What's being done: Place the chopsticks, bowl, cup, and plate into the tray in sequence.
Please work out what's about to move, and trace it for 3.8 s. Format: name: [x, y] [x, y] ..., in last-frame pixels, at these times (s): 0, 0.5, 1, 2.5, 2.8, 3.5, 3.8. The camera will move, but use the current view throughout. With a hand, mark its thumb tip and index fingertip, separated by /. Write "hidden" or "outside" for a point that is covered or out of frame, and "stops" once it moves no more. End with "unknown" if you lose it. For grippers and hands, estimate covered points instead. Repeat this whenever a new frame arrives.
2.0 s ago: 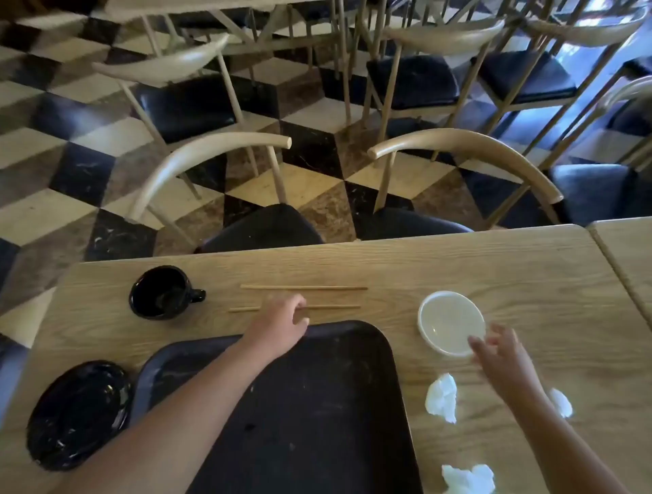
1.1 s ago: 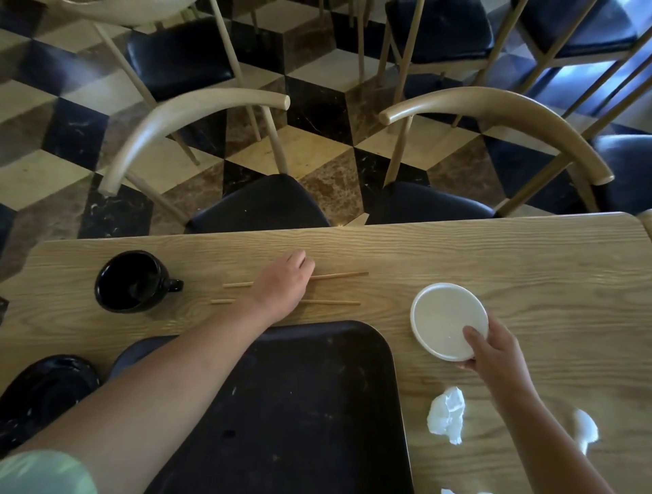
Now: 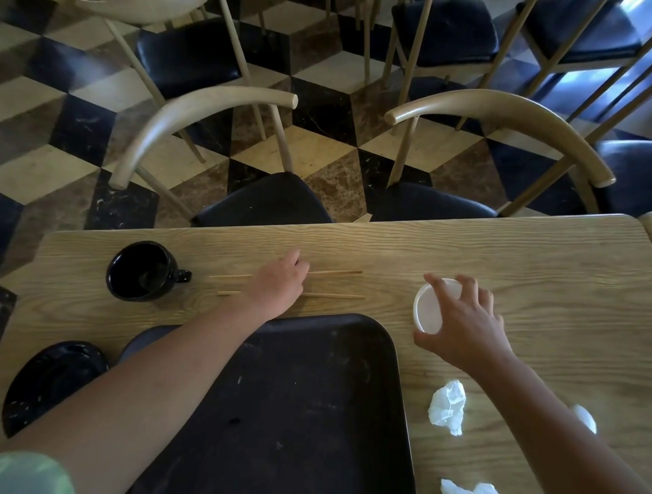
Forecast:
pair of wooden chopsticks: [289, 284] [292, 292] [269, 291] [257, 349] [254, 342] [255, 332] [253, 331]
white bowl: [446, 310] [435, 333] [394, 355] [360, 388] [361, 386] [359, 381] [359, 389]
left hand: [300, 278]/[300, 278] [309, 294]/[304, 293] [285, 293]/[284, 295] [236, 367]/[269, 342] [237, 363]/[260, 344] [237, 352]/[256, 337] [232, 356]/[254, 338]
right hand: [410, 337]/[429, 273] [396, 360]/[419, 293] [358, 387]/[380, 310] [326, 419]/[348, 340] [327, 416]/[347, 338] [325, 413]/[345, 334] [321, 415]/[348, 330]

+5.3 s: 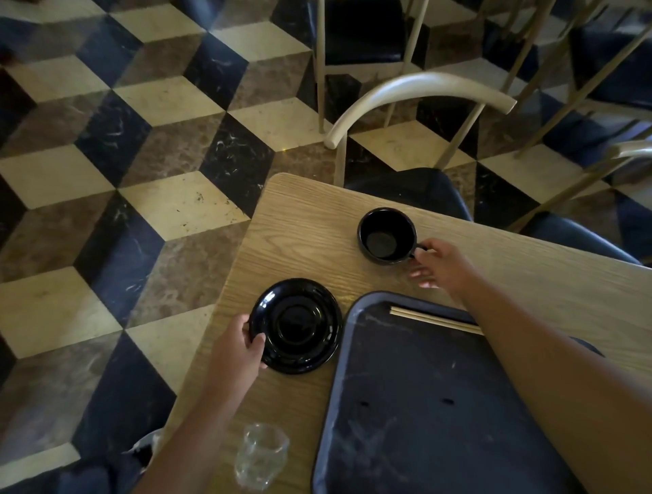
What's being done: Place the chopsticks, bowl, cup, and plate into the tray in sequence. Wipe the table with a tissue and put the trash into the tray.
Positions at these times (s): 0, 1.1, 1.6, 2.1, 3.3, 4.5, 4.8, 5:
black cup with handle: [387, 235] [426, 272] [516, 340] [486, 380] [426, 367] [414, 360] stops
black saucer plate: [295, 325] [293, 319] [390, 359] [404, 375] [397, 360] [402, 364] stops
left hand: [261, 334]/[250, 314] [269, 348]/[268, 336] [359, 384]/[354, 369] [374, 391]/[373, 378] [361, 377]/[355, 363] [358, 385]/[367, 380] [346, 416]/[341, 393] [320, 458]/[324, 440]
right hand: [415, 254]/[411, 254] [454, 288]/[454, 302] [537, 354]/[542, 382] [512, 396]/[515, 419] [456, 378]/[456, 392] [454, 383]/[446, 369] [486, 430]/[482, 418] [520, 474]/[514, 468]

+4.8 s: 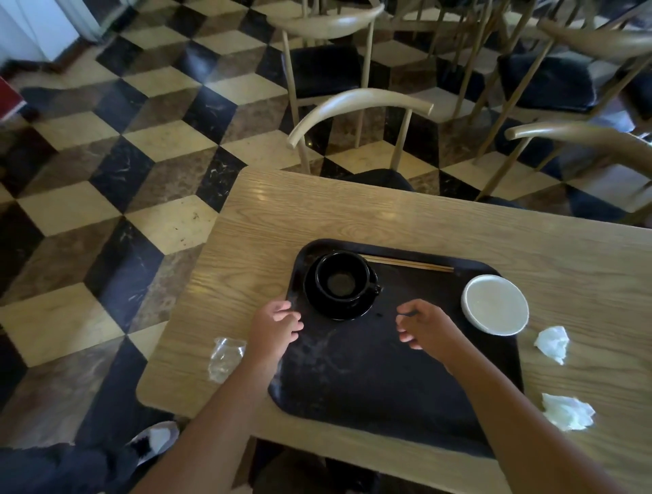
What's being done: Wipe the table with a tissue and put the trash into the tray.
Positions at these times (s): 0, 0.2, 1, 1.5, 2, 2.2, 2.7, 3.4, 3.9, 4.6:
clear plastic cup: [226, 360] [226, 360] [226, 360] [245, 369] [246, 354] [264, 349] [292, 349] [305, 350] [309, 353] [309, 355]
crumpled white tissue: [552, 343] [552, 343] [552, 343] [552, 343] [552, 343] [552, 343] [552, 343] [540, 348] [494, 358] [480, 347]
crumpled white tissue: [567, 412] [567, 412] [567, 412] [567, 412] [567, 412] [555, 406] [554, 360] hidden hidden [479, 377]
long twisted white tissue: hidden hidden [567, 458] [548, 450] [568, 493] [550, 471] [544, 421] [544, 416] [508, 436] hidden
left hand: [291, 318]/[290, 306] [267, 339]/[272, 330] [242, 379]/[225, 346] [257, 385]/[242, 343] [266, 364]/[239, 332] [286, 355]/[257, 323] [310, 356]/[286, 324] [320, 357]/[297, 324] [322, 366]/[298, 330] [324, 377]/[291, 328]
right hand: [397, 320]/[396, 315] [424, 350]/[419, 345] [555, 465]/[569, 439] [540, 464]/[546, 436] [571, 431]/[590, 409] [537, 405]/[563, 392] [541, 364]/[569, 343] [540, 360]/[549, 347] [496, 373]/[503, 358] [470, 416]/[508, 373]

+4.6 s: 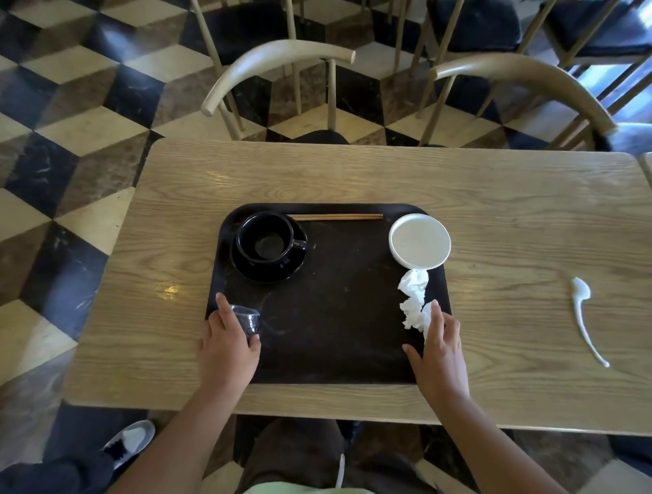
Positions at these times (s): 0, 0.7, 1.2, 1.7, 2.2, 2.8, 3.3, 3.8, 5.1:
crumpled white tissue: [416, 314] [416, 314] [412, 304] [445, 300] [554, 297] [578, 268] [552, 420] [579, 283] [574, 288]
left hand: [261, 341]/[218, 299] [340, 324]/[328, 288] [398, 322]/[370, 292] [411, 312]/[375, 291] [422, 311]/[385, 290] stops
right hand: [405, 350]/[434, 304] [405, 332]/[417, 302] [419, 312]/[421, 306] [449, 313]/[452, 312] [561, 310]/[560, 291] [592, 282]/[583, 275] [564, 420]/[561, 425] [601, 289]/[584, 283] [594, 299]/[579, 291]

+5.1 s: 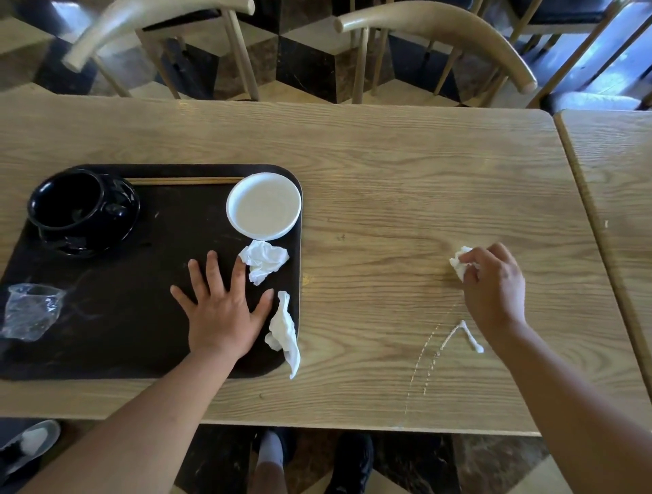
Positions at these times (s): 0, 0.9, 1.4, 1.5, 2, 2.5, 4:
crumpled white tissue: [461, 262] [486, 271] [410, 418] [408, 431] [506, 283] [437, 418] [271, 284]
left hand: [270, 290]/[239, 265] [269, 290]/[238, 265] [270, 289]/[238, 266] [269, 289]/[238, 265] [269, 289]/[237, 264] [270, 289]/[239, 264] [165, 342]/[166, 273]
right hand: [476, 273]/[461, 264] [502, 278]/[486, 269] [423, 419]/[410, 430] [422, 428]/[412, 443] [523, 290]/[506, 283] [447, 421]/[439, 423] [277, 287]/[268, 275]

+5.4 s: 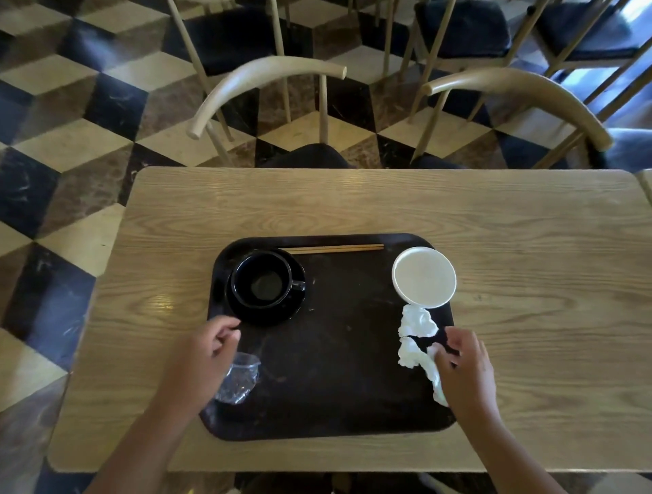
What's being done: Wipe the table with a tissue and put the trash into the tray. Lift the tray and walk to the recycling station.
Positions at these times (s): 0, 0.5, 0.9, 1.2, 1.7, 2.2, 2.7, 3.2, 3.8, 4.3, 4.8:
white bowl: [424, 277] [424, 277] [424, 277] [423, 277] [432, 269] [478, 214] [451, 164] [154, 305] hidden hidden hidden
clear plastic cup: [237, 378] [237, 378] [237, 378] [237, 378] [232, 373] [171, 380] [71, 489] outside outside hidden hidden
crumpled white tissue: [417, 322] [417, 322] [417, 322] [415, 322] [421, 316] [460, 284] [447, 259] [241, 368] outside hidden hidden
crumpled white tissue: [411, 353] [411, 353] [411, 353] [410, 353] [415, 349] [453, 334] [455, 330] [282, 434] outside hidden outside
long twisted white tissue: [438, 385] [438, 385] [438, 385] [447, 393] [456, 390] [514, 393] [549, 388] [391, 432] outside outside outside
dark rectangular tray: [330, 331] [330, 331] [330, 331] [331, 332] [331, 325] [330, 321] [284, 351] outside outside hidden hidden
left hand: [239, 335]/[243, 323] [217, 320]/[202, 310] [219, 319]/[212, 314] [218, 315]/[207, 316] [212, 307]/[205, 310] [153, 275]/[146, 286] [25, 339]/[23, 355] outside unknown
right hand: [433, 349]/[443, 333] [443, 320]/[448, 313] [443, 320]/[451, 317] [442, 320]/[451, 318] [449, 314]/[461, 315] [501, 280]/[521, 292] [491, 237]/[518, 244] [291, 287]/[308, 284] outside outside outside

